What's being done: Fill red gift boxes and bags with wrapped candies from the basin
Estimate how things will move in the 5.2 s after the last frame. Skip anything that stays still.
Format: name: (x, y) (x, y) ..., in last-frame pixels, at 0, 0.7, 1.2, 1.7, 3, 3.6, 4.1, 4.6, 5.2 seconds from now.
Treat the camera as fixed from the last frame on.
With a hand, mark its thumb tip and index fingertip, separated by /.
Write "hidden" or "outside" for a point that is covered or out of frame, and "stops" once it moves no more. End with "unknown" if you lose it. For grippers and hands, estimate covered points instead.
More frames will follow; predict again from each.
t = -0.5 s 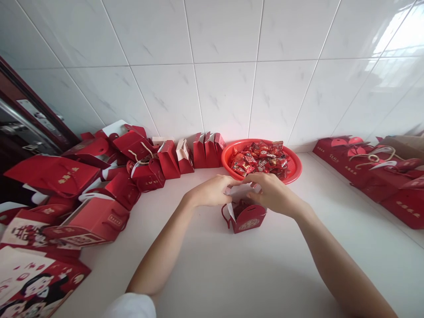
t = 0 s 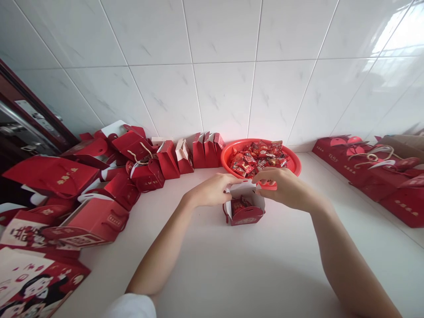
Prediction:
red gift box with gold emblem and red cord handles: (244, 207) (244, 214) (243, 214) (244, 216) (250, 214) stops
left hand: (226, 194)/(251, 180) (241, 199)/(245, 191) (246, 198)/(247, 196) (249, 201)/(254, 195) (246, 202)/(244, 183) (244, 202)/(244, 191) (243, 202)/(246, 194) (247, 200)/(246, 195) (245, 205)/(246, 195)
right hand: (257, 190)/(252, 188) (249, 201)/(251, 197) (244, 226)/(239, 197) (249, 227)/(249, 196) (260, 200)/(257, 193) (259, 201)/(262, 209) (260, 202)/(273, 214) (261, 205)/(271, 214) (269, 204)/(272, 211)

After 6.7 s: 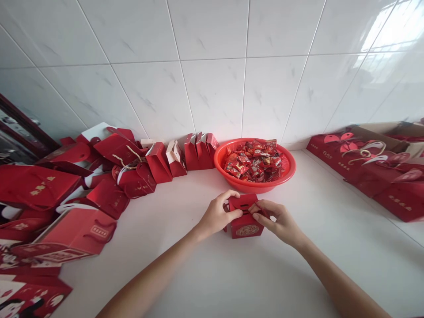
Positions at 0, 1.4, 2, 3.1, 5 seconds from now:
red gift box with gold emblem and red cord handles: (245, 218) (231, 223) (241, 217) (251, 215) hidden
left hand: (241, 211)/(241, 199) (245, 232)/(243, 179) (238, 212)/(235, 183) (253, 220)/(248, 197) (252, 228)/(238, 235)
right hand: (253, 213)/(252, 217) (226, 202)/(230, 207) (236, 191)/(246, 197) (253, 192)/(260, 201) (405, 167)/(413, 172)

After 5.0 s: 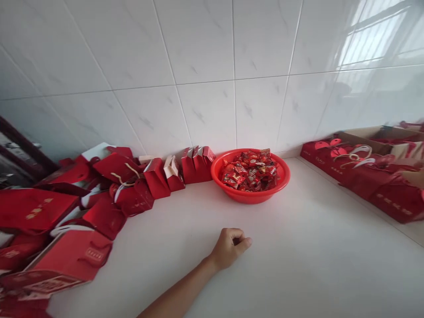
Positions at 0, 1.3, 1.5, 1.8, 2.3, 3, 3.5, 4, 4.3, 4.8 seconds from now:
red gift box with tan rope handle: (117, 166) hidden hidden (177, 186) (250, 224) (244, 233) (238, 232) (240, 227) (239, 230) (242, 235)
right hand: (391, 168)/(399, 172) (249, 242)/(247, 249) (250, 240)/(248, 247) (250, 236)/(250, 244) (270, 213)/(267, 203) (265, 218)/(261, 204) (261, 228)/(249, 216) (259, 234)/(248, 210) (260, 239)/(252, 207) (270, 223)/(259, 218)

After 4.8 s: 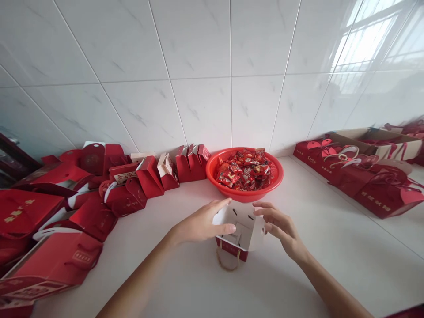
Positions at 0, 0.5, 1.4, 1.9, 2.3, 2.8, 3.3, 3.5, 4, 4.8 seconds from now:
bunch of red wrapped candies: hidden hidden hidden (261, 157) (264, 157) (266, 157) (267, 157) (268, 156) (259, 148) (265, 153)
left hand: (235, 227)/(230, 198) (232, 176)/(232, 175) (236, 161)/(239, 148) (243, 160)/(245, 159) (248, 159)/(247, 154) (250, 158)/(250, 160) (250, 158)/(253, 153) (254, 151)/(257, 148) (258, 144)/(255, 145) (233, 179)/(242, 176)
right hand: (264, 221)/(254, 216) (263, 160)/(260, 160) (256, 160)/(254, 160) (262, 156)/(260, 156) (266, 155)/(264, 155) (269, 154)/(268, 153) (269, 154)/(269, 153) (269, 154)/(269, 153) (269, 150)/(269, 151) (261, 156)/(262, 156)

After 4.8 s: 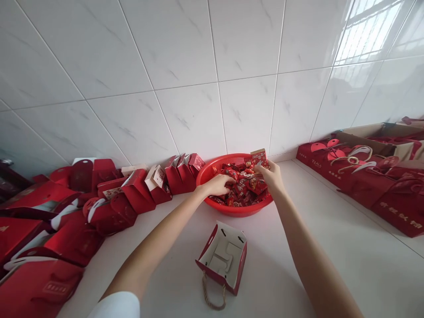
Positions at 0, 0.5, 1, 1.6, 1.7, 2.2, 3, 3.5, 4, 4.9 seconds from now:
bunch of red wrapped candies: (259, 163) (257, 163) (253, 167) (249, 169) (255, 169) (256, 171) (244, 175) (251, 172) stops
left hand: (227, 191)/(237, 187) (234, 174)/(233, 175) (229, 166)/(229, 167) (236, 179)/(241, 178) (235, 186)/(242, 186) (232, 179)/(236, 178) (233, 172)/(232, 165) (233, 195)/(235, 194) (231, 204)/(237, 202) (239, 181)/(237, 180)
right hand: (255, 166)/(256, 165) (253, 166)/(254, 167) (248, 167)/(249, 167) (244, 168)/(246, 166) (248, 167)/(251, 165) (252, 166)/(253, 167) (239, 175)/(238, 172) (246, 168)/(249, 168) stops

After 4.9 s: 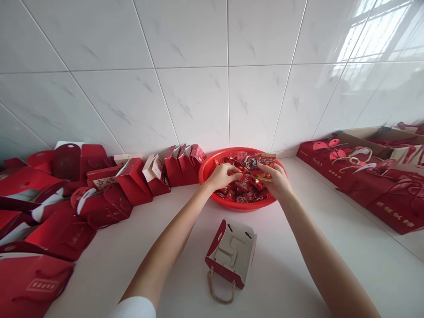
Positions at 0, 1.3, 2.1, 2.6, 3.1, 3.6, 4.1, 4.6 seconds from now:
bunch of red wrapped candies: (260, 165) (260, 166) (260, 166) (268, 184) (263, 203) (266, 210) (266, 211) (275, 207)
small red candy with yellow print: hidden hidden (240, 178) (228, 188) (232, 208) (234, 217) (238, 224) (236, 243)
left hand: (244, 175)/(241, 174) (236, 169)/(240, 176) (240, 191)/(237, 190) (236, 191)/(239, 180) (236, 214)/(241, 198) (243, 223)/(244, 201) (244, 223)/(246, 200) (235, 236)/(246, 211)
right hand: (256, 163)/(257, 163) (255, 164)/(257, 163) (255, 164)/(256, 163) (267, 181)/(263, 174) (264, 202)/(255, 191) (264, 212)/(256, 196) (264, 214)/(260, 201) (272, 208)/(268, 198)

